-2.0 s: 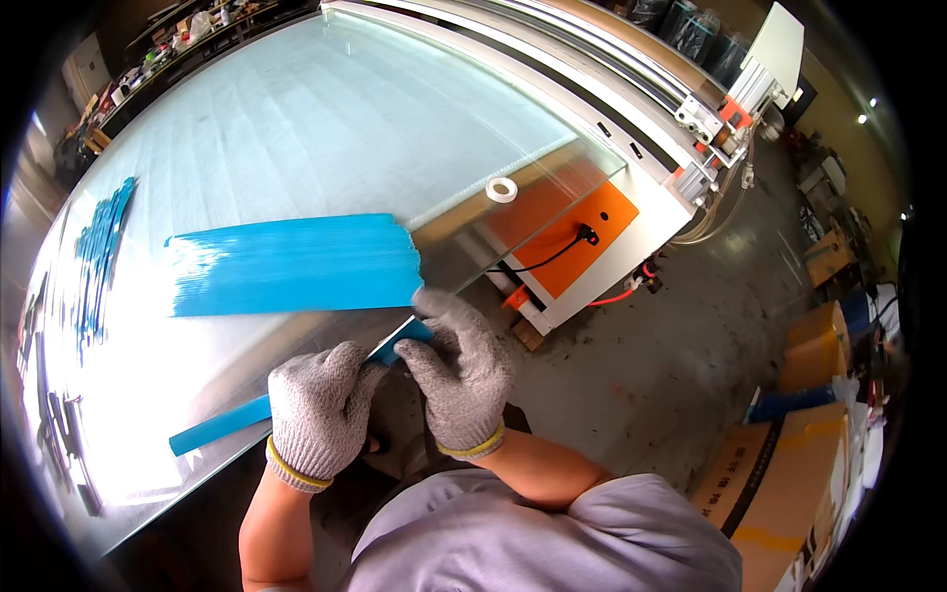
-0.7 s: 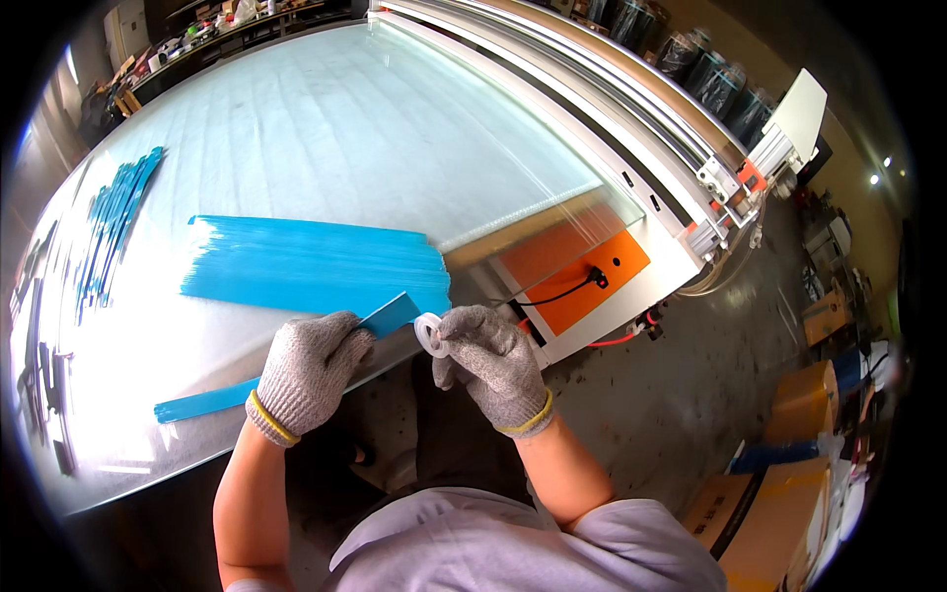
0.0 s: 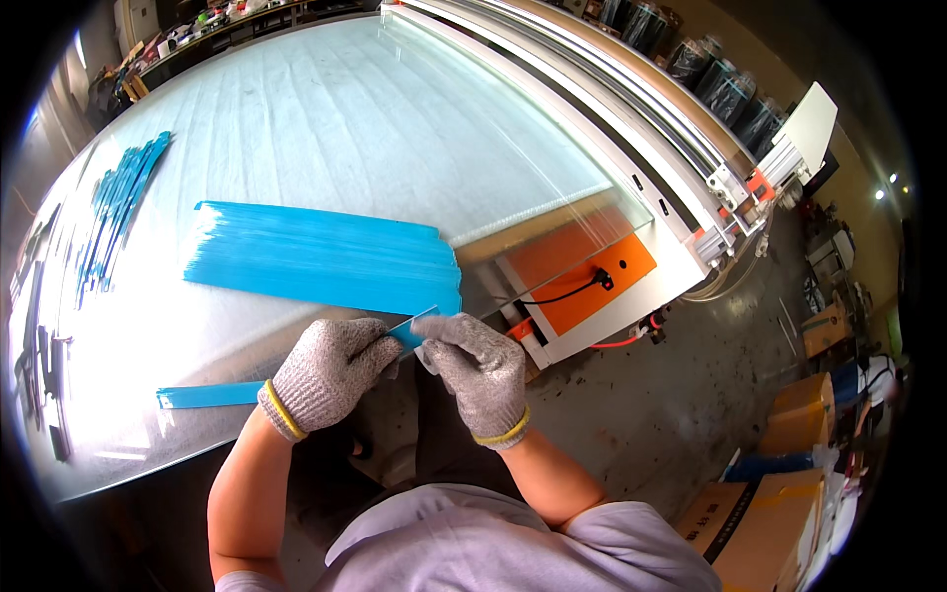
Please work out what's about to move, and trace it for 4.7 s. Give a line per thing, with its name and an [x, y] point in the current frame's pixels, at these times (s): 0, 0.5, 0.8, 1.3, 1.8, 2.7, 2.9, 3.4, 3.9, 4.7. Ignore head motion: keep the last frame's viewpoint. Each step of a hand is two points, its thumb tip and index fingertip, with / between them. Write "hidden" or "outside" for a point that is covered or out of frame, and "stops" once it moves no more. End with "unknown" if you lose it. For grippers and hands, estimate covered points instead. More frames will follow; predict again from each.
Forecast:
white tape roll: [425, 352] [424, 352] [415, 343] [422, 337] [432, 330] [420, 387] [425, 381] [422, 365] [418, 344] [560, 360]
bundle of blue strips: [296, 379] [300, 379] [294, 373] [303, 380] [309, 396] [293, 395] [294, 397] [283, 384] [255, 371] [349, 391]
left hand: [396, 344]/[389, 365] [392, 347]/[387, 365] [378, 329]/[376, 350] [401, 347]/[393, 366] [412, 394]/[389, 404] [381, 377]/[371, 383] [381, 375]/[374, 393] [397, 367]/[385, 359] [369, 369]/[358, 355] [286, 402]/[290, 386]
right hand: [426, 349]/[423, 315] [441, 345]/[419, 310] [427, 354]/[413, 323] [428, 356]/[421, 331] [486, 306]/[454, 325] [415, 405]/[432, 388] [411, 384]/[428, 368] [397, 375]/[411, 365] [413, 345]/[423, 310] [526, 364]/[558, 344]

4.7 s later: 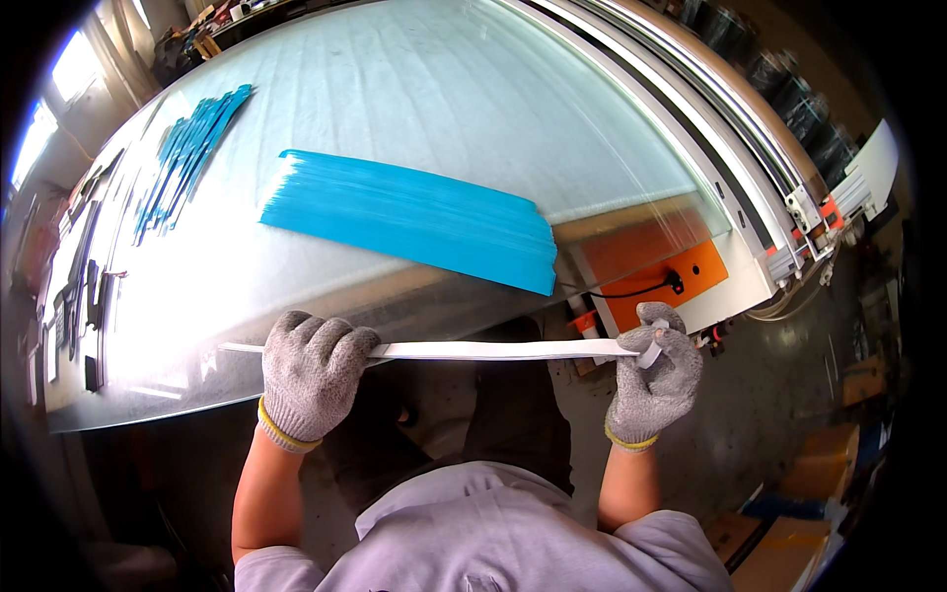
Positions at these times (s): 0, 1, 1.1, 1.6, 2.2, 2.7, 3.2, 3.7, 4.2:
white tape roll: [653, 346] hidden hidden [417, 287] [430, 271] [430, 305] [441, 308] [469, 354] hidden
bundle of blue strips: [436, 351] [433, 259] [438, 256] [441, 282] [442, 304] [446, 297] [457, 324] [463, 316] [483, 339]
left hand: [363, 356]/[371, 340] [392, 293]/[400, 312] [396, 296]/[403, 314] [408, 308]/[397, 315] [422, 323]/[412, 323] [421, 320]/[422, 331] [435, 339]/[425, 345] [420, 353]/[423, 369] [451, 357]/[435, 352]
right hand: [611, 349]/[649, 331] [428, 302]/[416, 292] [419, 295]/[406, 281] [444, 301]/[458, 232] [469, 245]/[441, 249] [447, 317]/[455, 318] [465, 305]/[457, 279] [473, 366]/[478, 340] [454, 374]/[457, 358]

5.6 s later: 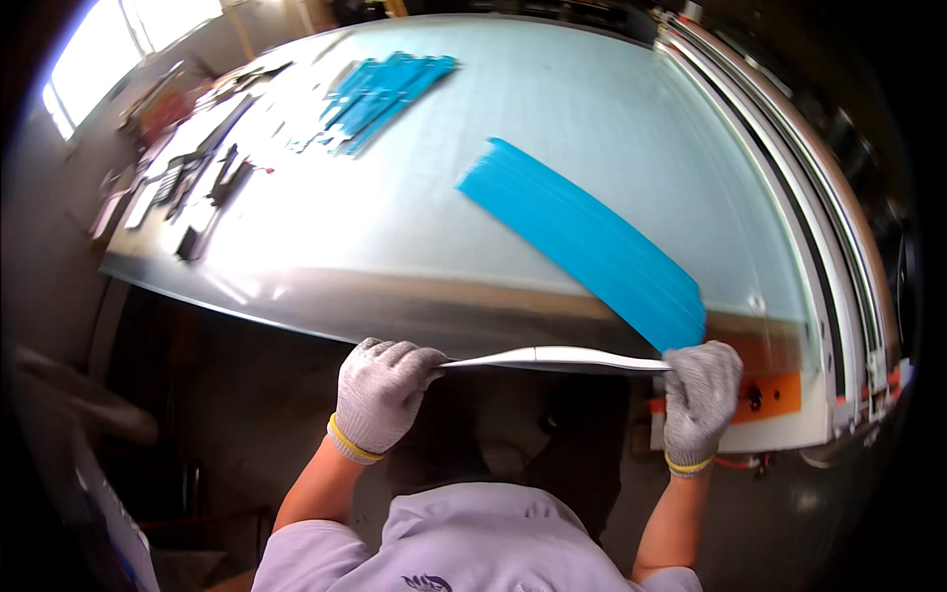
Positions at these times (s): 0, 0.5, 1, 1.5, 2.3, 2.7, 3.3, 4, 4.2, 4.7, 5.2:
bundle of blue strips: [525, 357] [179, 194] [200, 225] hidden hidden hidden hidden hidden hidden hidden hidden
bundle of blue strips: hidden hidden hidden hidden [590, 311] [582, 325] [584, 333] [595, 332] [587, 334] [585, 335] [591, 329]
left hand: [427, 362]/[429, 353] [166, 249]/[173, 252] [156, 202]/[147, 203] [452, 324]/[472, 289] [593, 363]/[612, 343] [594, 361]/[632, 316] [600, 368]/[614, 350] [596, 363]/[610, 352] [597, 362]/[616, 347] [602, 370]/[613, 364] [596, 367]/[623, 346]
right hand: [665, 369]/[674, 355] [572, 312]/[576, 297] [575, 314]/[581, 304] [613, 322]/[619, 293] [659, 385]/[655, 402] [642, 398]/[653, 401] [641, 406]/[649, 407] [656, 402]/[667, 392] [672, 394]/[686, 368] [640, 402]/[641, 406] [636, 411]/[652, 400]

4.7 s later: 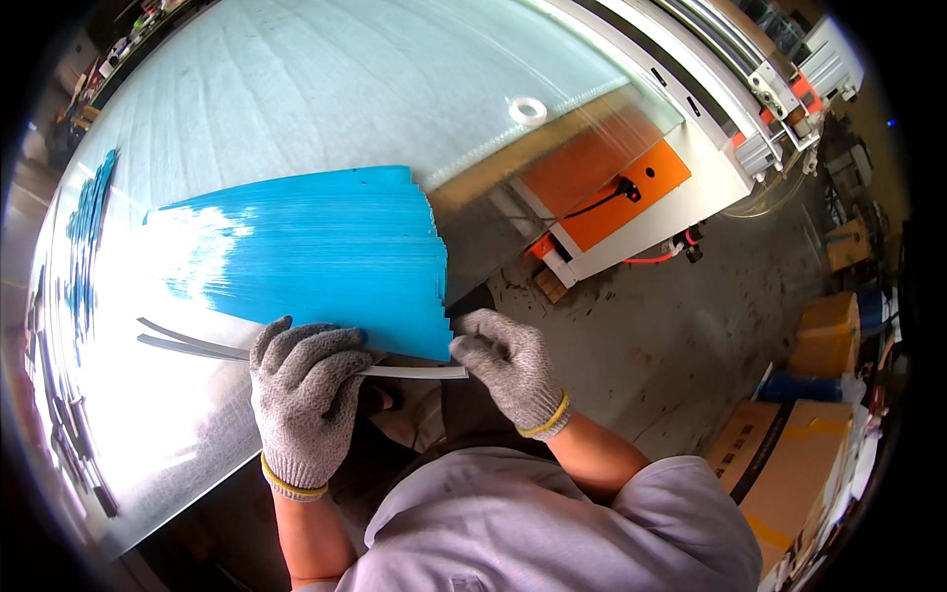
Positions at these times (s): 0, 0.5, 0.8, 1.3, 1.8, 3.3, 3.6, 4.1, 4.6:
bundle of blue strips: [300, 361] [305, 345] [301, 358] [298, 361] [292, 362] [224, 402] [246, 408] [76, 418] [58, 278]
left hand: [357, 371]/[359, 359] [351, 371]/[351, 333] [357, 372]/[355, 359] [342, 370]/[336, 320] [344, 372]/[345, 343] [311, 382]/[281, 299] [351, 455]/[353, 421] unknown
right hand: [447, 350]/[456, 348] [449, 363]/[451, 346] [473, 316]/[457, 339] [442, 350]/[456, 342] [460, 335]/[463, 331] [343, 370]/[315, 343] [375, 411]/[350, 365] [332, 440]/[300, 406] [294, 375]/[277, 339]

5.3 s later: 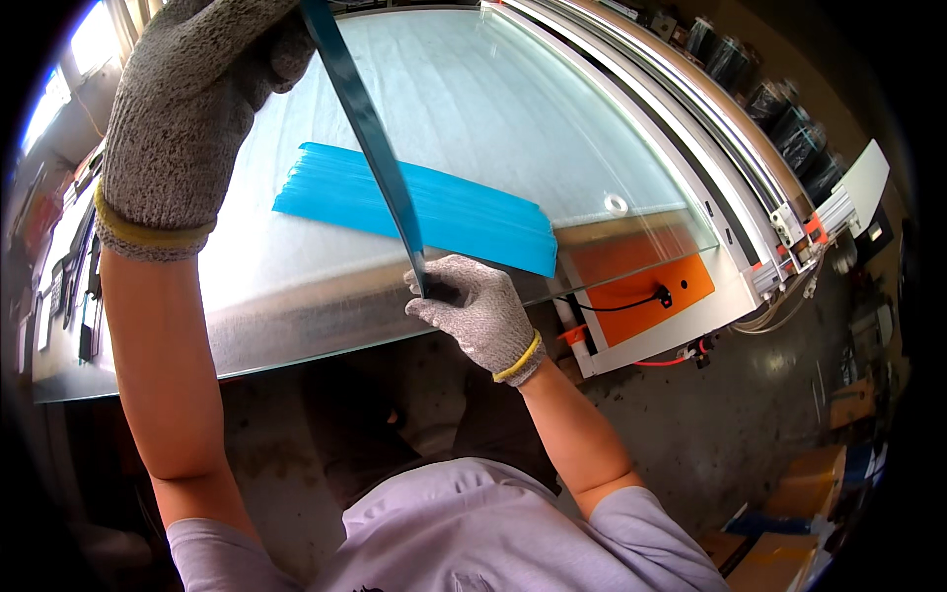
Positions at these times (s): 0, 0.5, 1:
bundle of blue strips: [355, 107] [308, 249] [373, 309]
left hand: [244, 11]/outside [143, 202]/[139, 150] [469, 307]/[476, 291]
right hand: [411, 310]/[411, 282] [476, 315]/[484, 288] [504, 314]/[513, 302]

